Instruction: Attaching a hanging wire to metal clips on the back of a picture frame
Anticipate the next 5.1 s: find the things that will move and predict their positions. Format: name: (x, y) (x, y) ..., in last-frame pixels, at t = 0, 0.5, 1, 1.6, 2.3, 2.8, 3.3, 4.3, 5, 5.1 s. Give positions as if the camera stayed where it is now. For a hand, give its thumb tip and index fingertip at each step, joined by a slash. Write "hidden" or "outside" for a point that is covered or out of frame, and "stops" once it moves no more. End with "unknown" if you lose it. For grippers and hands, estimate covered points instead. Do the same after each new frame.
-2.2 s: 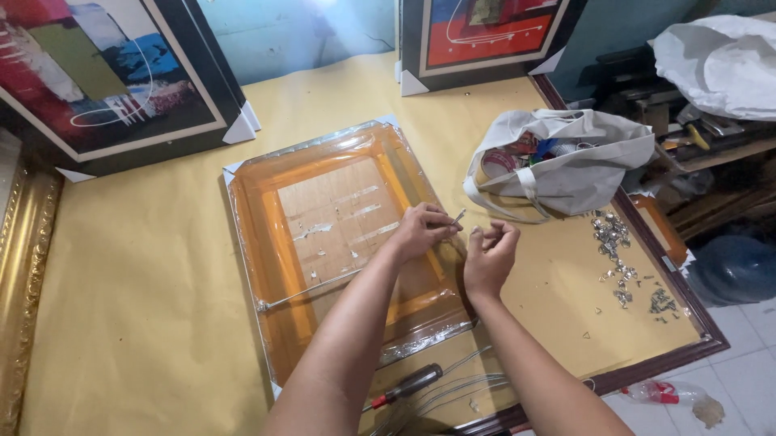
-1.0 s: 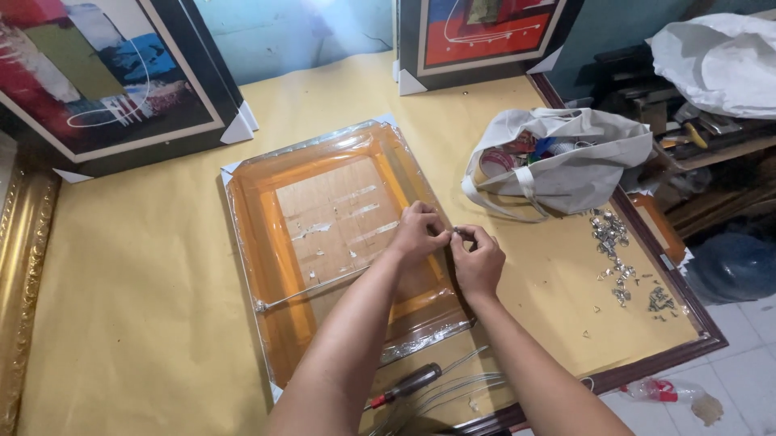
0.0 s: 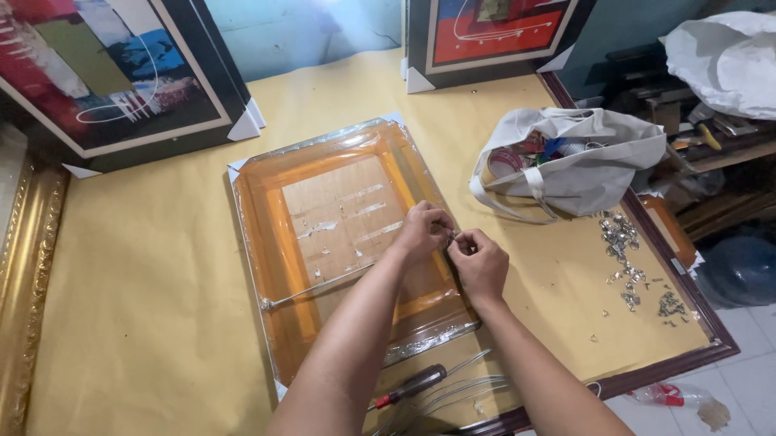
right hand: (454, 244)/(456, 242) (451, 246)/(453, 242) (454, 243)/(455, 238) (456, 241)/(466, 228) (457, 239)/(465, 225) (457, 241)/(467, 225) (455, 240)/(470, 224) (465, 239)/(467, 236) (470, 231)/(473, 234) (472, 232)/(473, 231)

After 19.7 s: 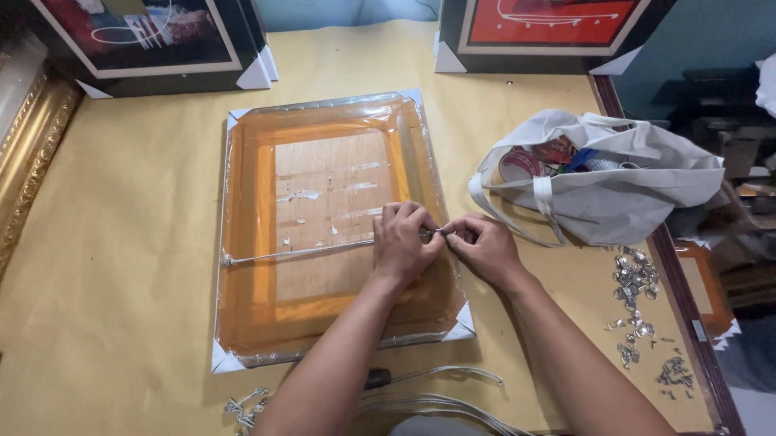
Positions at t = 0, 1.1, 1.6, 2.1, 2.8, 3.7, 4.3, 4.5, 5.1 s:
left hand: (438, 237)/(432, 232) (437, 238)/(432, 233) (435, 237)/(432, 231) (432, 231)/(432, 229) (429, 222)/(430, 221) (433, 239)/(431, 235) stops

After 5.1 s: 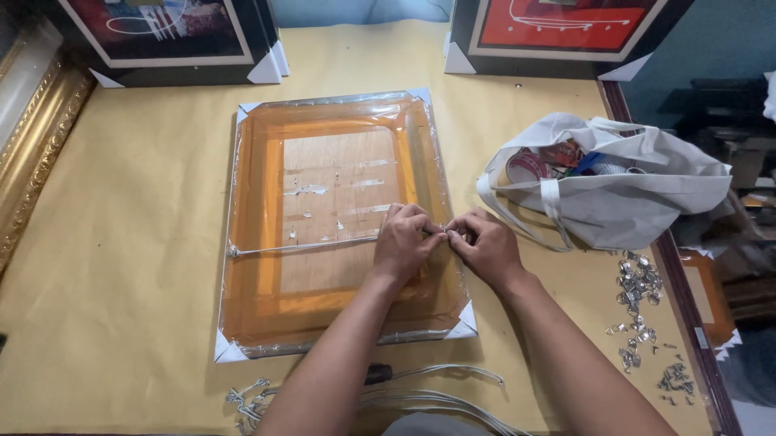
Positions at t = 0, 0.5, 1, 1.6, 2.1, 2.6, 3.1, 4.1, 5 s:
left hand: (443, 235)/(439, 232) (442, 238)/(438, 233) (441, 236)/(439, 231) (443, 237)/(438, 233) (442, 236)/(437, 233) (443, 237)/(439, 231) (441, 239)/(439, 229) (440, 225)/(440, 223) (447, 219)/(437, 226)

